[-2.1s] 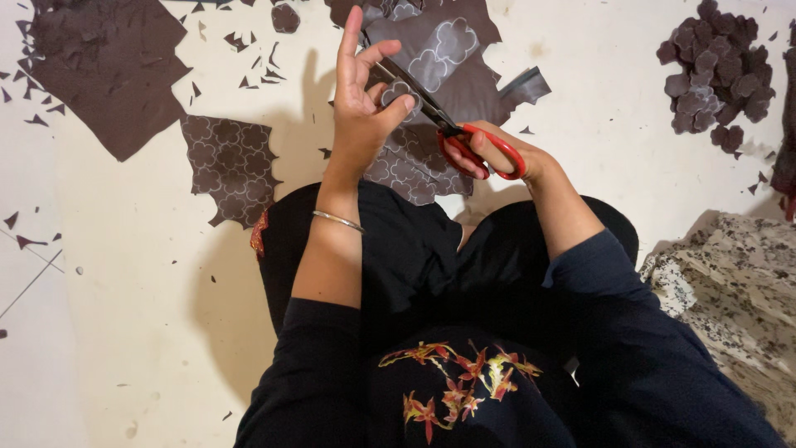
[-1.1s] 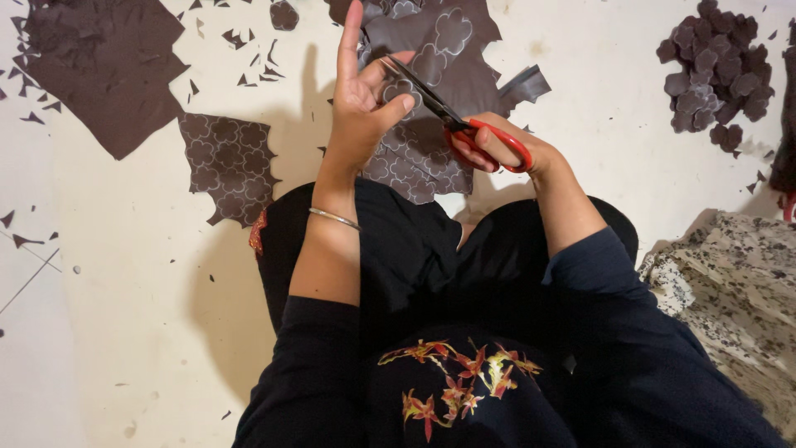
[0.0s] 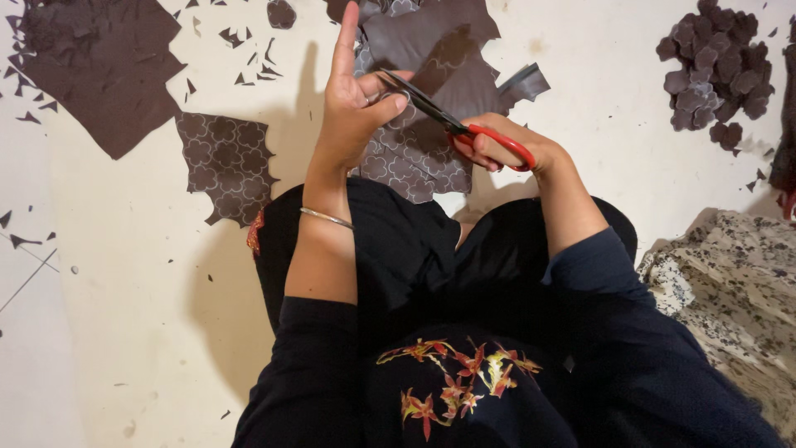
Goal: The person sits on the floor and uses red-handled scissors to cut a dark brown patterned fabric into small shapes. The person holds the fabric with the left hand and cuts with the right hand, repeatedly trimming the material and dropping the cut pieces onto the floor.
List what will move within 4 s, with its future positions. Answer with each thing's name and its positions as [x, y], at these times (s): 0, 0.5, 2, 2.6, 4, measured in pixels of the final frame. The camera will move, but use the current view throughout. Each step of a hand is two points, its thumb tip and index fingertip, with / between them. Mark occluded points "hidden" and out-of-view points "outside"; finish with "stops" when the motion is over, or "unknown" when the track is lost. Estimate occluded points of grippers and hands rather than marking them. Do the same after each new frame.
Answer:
red-handled scissors: [460, 128] [443, 126] [453, 125] [454, 126] [442, 127]
left hand: [401, 101]/[352, 13] [404, 84]/[370, 36] [385, 86]/[358, 26] [391, 82]/[349, 21] [386, 86]/[349, 24]
right hand: [478, 140]/[480, 157] [449, 139]/[453, 148] [470, 143]/[468, 152] [456, 143]/[468, 150] [459, 121]/[462, 160]

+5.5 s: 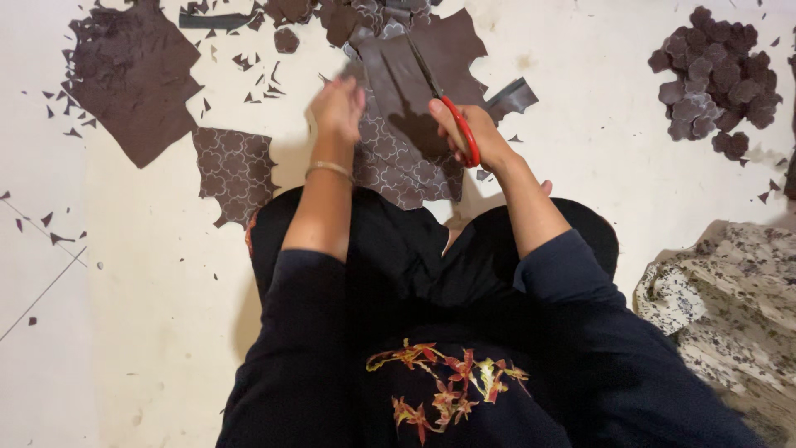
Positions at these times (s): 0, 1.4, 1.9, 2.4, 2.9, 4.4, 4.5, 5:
red-handled scissors: [445, 105] [465, 90] [477, 93] [480, 98] [483, 99] [485, 101] [484, 100] [476, 93]
brown fabric strip with flower outlines: hidden [407, 114] [429, 104] [437, 126] [404, 112] hidden hidden hidden
left hand: [351, 71]/[343, 67] [381, 106]/[383, 93] [411, 124]/[418, 119] [430, 139]/[429, 127] [419, 120]/[418, 117] [403, 129]/[404, 92] [408, 135]/[405, 95] [387, 113]/[391, 108]
right hand: [433, 101]/[446, 137] [439, 104]/[440, 115] [448, 105]/[452, 110] [447, 119]/[462, 121] [457, 111]/[460, 124] [458, 108]/[462, 119] [456, 108]/[461, 120] [448, 103]/[455, 113]

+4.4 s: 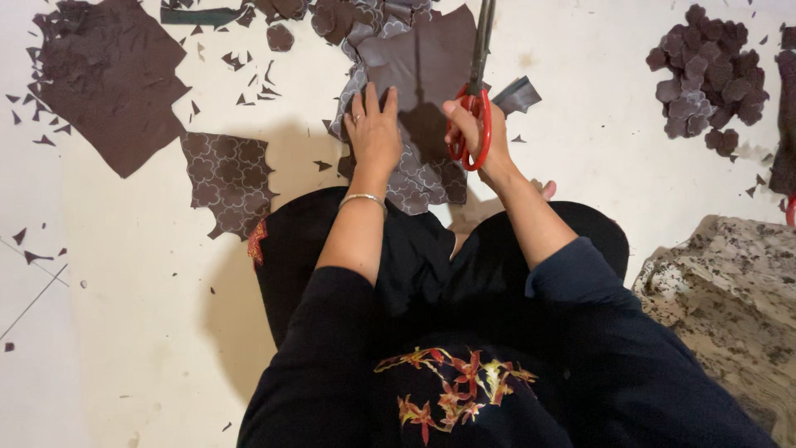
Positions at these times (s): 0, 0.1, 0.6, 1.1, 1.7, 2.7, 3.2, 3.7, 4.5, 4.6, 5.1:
red-handled scissors: [475, 96] [474, 95] [466, 87] [464, 85] [446, 109] [422, 146] [423, 147] [422, 143] [425, 143] [425, 143] [431, 131]
brown fabric strip with flower outlines: hidden hidden hidden [405, 104] [370, 101] [380, 105] [381, 107] [381, 106] [383, 107] [383, 106] [375, 94]
left hand: [391, 125]/[391, 86] [396, 131]/[392, 90] [374, 108]/[378, 103] [379, 103]/[384, 95] [387, 102]/[386, 98] [403, 104]/[395, 106] [403, 105]/[397, 107] [403, 104]/[395, 103] [406, 105]/[400, 100] [406, 104]/[398, 97] [392, 100]/[385, 93]
right hand: [448, 103]/[452, 114] [447, 103]/[451, 115] [438, 98]/[445, 109] [429, 103]/[436, 107] [435, 116]/[433, 126] [421, 151]/[407, 164] [425, 154]/[411, 169] [431, 148]/[410, 168] [439, 146]/[417, 173] [437, 146]/[417, 172] [431, 142]/[421, 152]

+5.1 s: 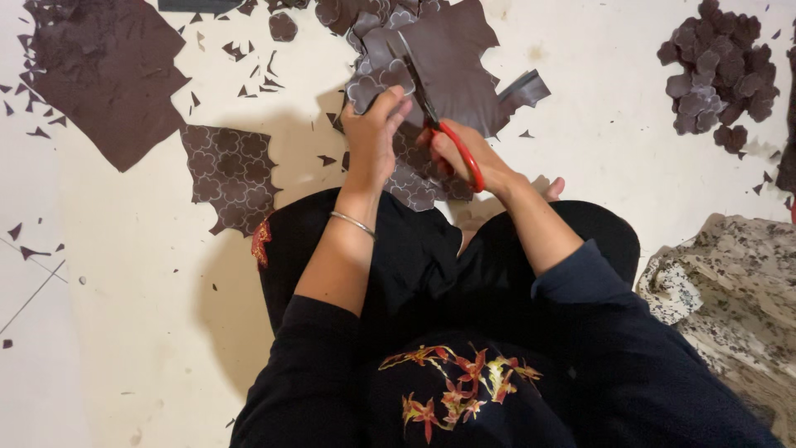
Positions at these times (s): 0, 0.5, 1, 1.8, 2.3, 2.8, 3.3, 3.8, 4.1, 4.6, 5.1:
red-handled scissors: [435, 124] [449, 118] [438, 127] [440, 129] [451, 110] [469, 99] [450, 108] [430, 127] [433, 127] stops
brown fabric strip with flower outlines: [378, 86] [371, 85] [379, 88] [372, 86] [372, 87] [429, 121] [391, 71] [405, 75] [405, 75] [402, 77] [400, 82]
left hand: [395, 92]/[388, 85] [385, 90]/[382, 63] [396, 93]/[364, 40] [386, 88]/[360, 43] [388, 100]/[383, 81] [423, 136]/[421, 90] [386, 86]/[373, 61] [401, 90]/[382, 58] [399, 88]/[379, 51] [395, 88]/[369, 46] [396, 90]/[368, 45]
right hand: [435, 135]/[424, 145] [449, 128]/[436, 136] [443, 138]/[426, 146] [456, 138]/[450, 158] [443, 120]/[442, 132] [448, 117]/[457, 126] [441, 122]/[433, 122] [431, 145]/[418, 142] [442, 141]/[422, 148] [448, 141]/[436, 154] [451, 138]/[449, 158]

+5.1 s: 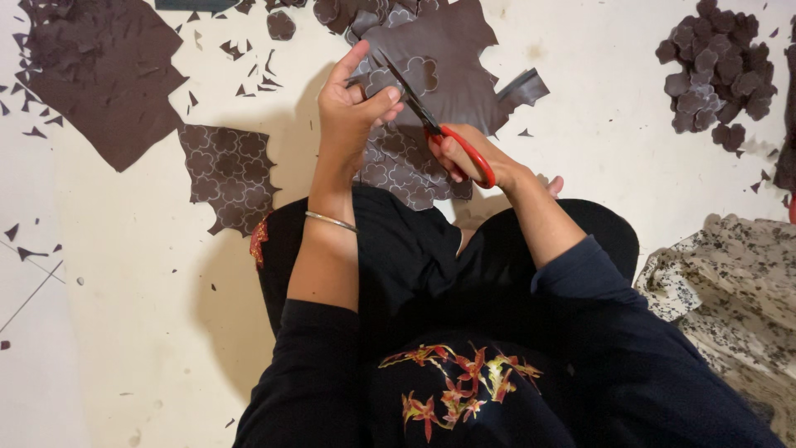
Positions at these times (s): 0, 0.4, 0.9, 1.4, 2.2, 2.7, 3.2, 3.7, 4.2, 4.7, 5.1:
left hand: [395, 90]/[367, 45] [394, 93]/[367, 50] [399, 97]/[375, 59] [401, 87]/[398, 79] [399, 88]/[394, 95] [403, 88]/[397, 102] [396, 84]/[392, 92] [390, 82]/[392, 80] [386, 80]/[384, 81] [387, 80]/[380, 76] [387, 80]/[378, 70]
right hand: [450, 139]/[448, 158] [443, 137]/[431, 161] [447, 128]/[429, 166] [445, 129]/[428, 162] [440, 138]/[429, 163] [443, 139]/[427, 165] [450, 135]/[442, 156] [455, 139]/[442, 156] [448, 151]/[438, 157] [438, 150]/[430, 157] [448, 143]/[429, 160]

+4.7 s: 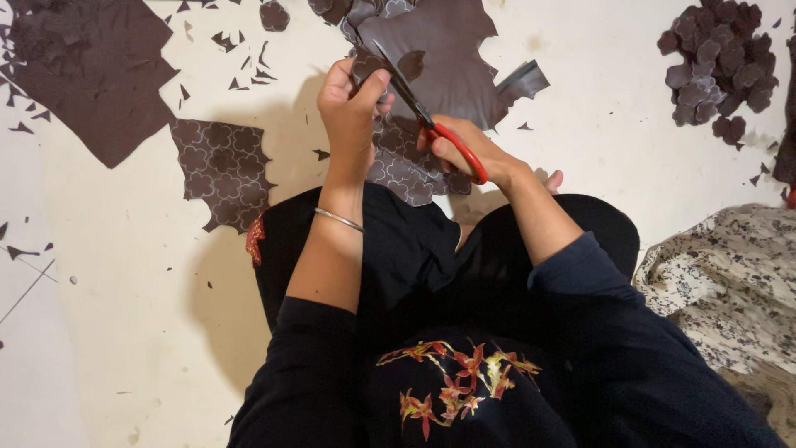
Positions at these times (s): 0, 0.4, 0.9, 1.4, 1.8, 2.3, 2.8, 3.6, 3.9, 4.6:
brown fabric strip with flower outlines: [384, 71] [387, 72] [387, 74] [386, 74] [380, 74] [375, 72] stops
left hand: [382, 72]/[374, 67] [382, 72]/[372, 61] [380, 74]/[371, 59] [381, 73]/[371, 57] [379, 74]/[366, 52] [376, 73]/[358, 49] [378, 71]/[362, 48] [375, 76]/[360, 47] [375, 74]/[360, 48] [383, 79]/[366, 54]
right hand: [434, 143]/[427, 150] [444, 135]/[426, 153] [446, 140]/[432, 153] [447, 143]/[442, 154] [448, 143]/[450, 151] [452, 142]/[453, 154] [446, 132]/[438, 157] [450, 134]/[448, 159] [451, 131]/[438, 160] [461, 125]/[439, 162]

